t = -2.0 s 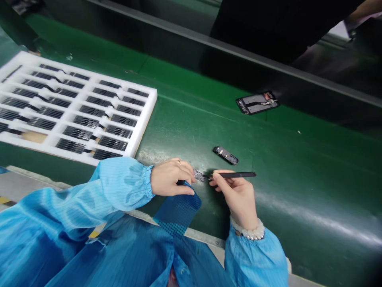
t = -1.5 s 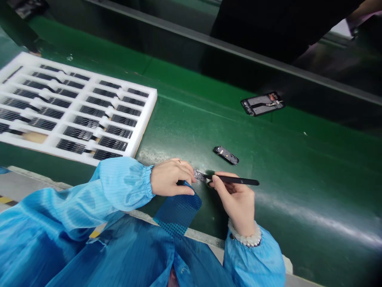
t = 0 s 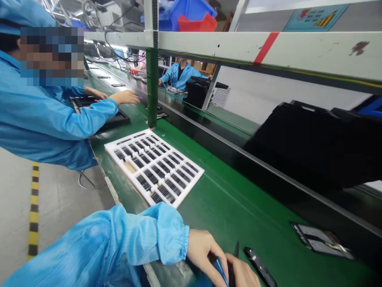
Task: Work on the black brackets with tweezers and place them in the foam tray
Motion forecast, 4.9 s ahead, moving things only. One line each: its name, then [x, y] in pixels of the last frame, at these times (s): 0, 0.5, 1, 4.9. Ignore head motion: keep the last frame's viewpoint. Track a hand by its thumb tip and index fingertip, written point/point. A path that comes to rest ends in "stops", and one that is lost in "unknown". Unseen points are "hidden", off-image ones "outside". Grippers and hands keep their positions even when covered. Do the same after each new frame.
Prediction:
blue adhesive film sheet: [220, 273] [217, 269] outside outside
black bracket: [260, 266] [260, 266] [248, 252] hidden
left hand: outside/[227, 282] outside/[226, 282] outside/[226, 273] [134, 160]/[138, 162]

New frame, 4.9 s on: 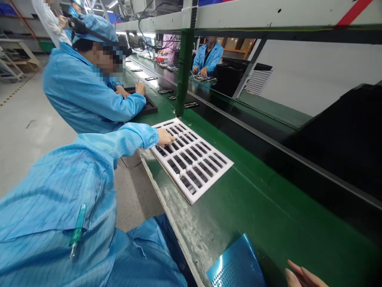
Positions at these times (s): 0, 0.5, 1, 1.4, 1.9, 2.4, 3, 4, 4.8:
blue adhesive film sheet: [238, 266] [238, 266] [238, 266] [238, 266] [238, 278] [240, 282] [245, 279] [234, 281] [232, 283]
black bracket: hidden [163, 140] [272, 227] [262, 234] [263, 242] stops
left hand: [163, 146]/[167, 148] [162, 137]/[164, 137] [260, 218]/[261, 219] [250, 226]/[254, 223] [243, 266]/[256, 251] [247, 264]/[244, 259] [250, 258]/[246, 259] [247, 263]/[237, 263] [245, 263]/[237, 265]

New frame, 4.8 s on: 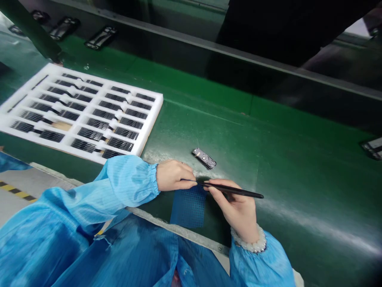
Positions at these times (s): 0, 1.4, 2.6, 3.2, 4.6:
black tweezers: [232, 190] [244, 170] [216, 169] [240, 181] [238, 190]
blue adhesive film sheet: [189, 205] [190, 203] [191, 195] [191, 197] [187, 199]
black bracket: [204, 159] [206, 164] [200, 164] [220, 159] [220, 159]
left hand: [196, 183]/[194, 186] [197, 179]/[192, 180] [197, 172]/[196, 171] [198, 179]/[194, 177] [194, 180]/[192, 181]
right hand: [209, 188]/[207, 183] [224, 164]/[224, 163] [205, 171]/[201, 166] [221, 175]/[226, 169] [213, 187]/[211, 178]

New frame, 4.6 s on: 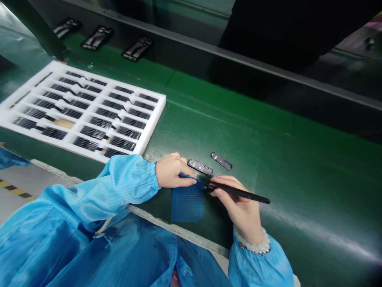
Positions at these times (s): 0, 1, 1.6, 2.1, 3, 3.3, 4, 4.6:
black tweezers: [239, 192] [236, 189] [232, 189] [239, 186] [245, 187] [237, 190] [232, 189] [244, 178]
right hand: [214, 188]/[212, 180] [213, 186]/[211, 181] [210, 186]/[209, 182] [216, 184]/[217, 177] [222, 183]/[223, 176] [214, 187]/[213, 180] [210, 186]/[209, 180] [226, 172]/[226, 169]

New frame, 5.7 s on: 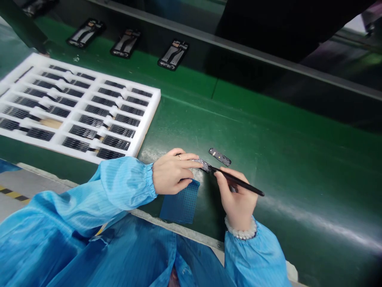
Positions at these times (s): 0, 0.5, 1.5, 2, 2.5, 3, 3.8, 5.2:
black tweezers: [237, 181] [253, 187] [241, 160] [241, 183] [237, 183] [232, 187] [230, 186] [229, 185]
blue adhesive film sheet: [180, 203] [182, 201] [182, 196] [188, 193] [184, 196] [184, 197] [181, 199] [178, 198]
black bracket: [202, 165] [201, 165] [219, 154] stops
left hand: [193, 178]/[190, 182] [193, 178]/[191, 179] [194, 175]/[194, 174] [195, 175]/[197, 171] [196, 182]/[196, 173] [195, 177]/[193, 177] [195, 179]/[191, 177] [195, 178]/[191, 179]
right hand: [217, 175]/[219, 169] [230, 174]/[232, 165] [224, 160]/[230, 155] [228, 179]/[219, 169] [217, 177]/[216, 170] [207, 185]/[208, 175] [206, 184]/[204, 179] [206, 184]/[204, 177]

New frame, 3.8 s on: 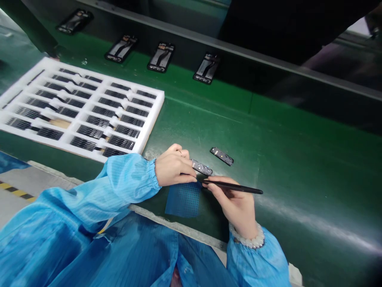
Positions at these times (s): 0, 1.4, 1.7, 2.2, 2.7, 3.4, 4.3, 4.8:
black tweezers: [233, 187] [232, 185] [231, 185] [242, 176] [241, 175] [243, 185] [221, 179] [229, 181]
right hand: [209, 184]/[207, 179] [209, 184]/[207, 177] [209, 184]/[208, 177] [222, 171]/[221, 169] [220, 171]/[219, 168] [220, 178]/[220, 171] [210, 178]/[207, 173] [211, 179]/[220, 177]

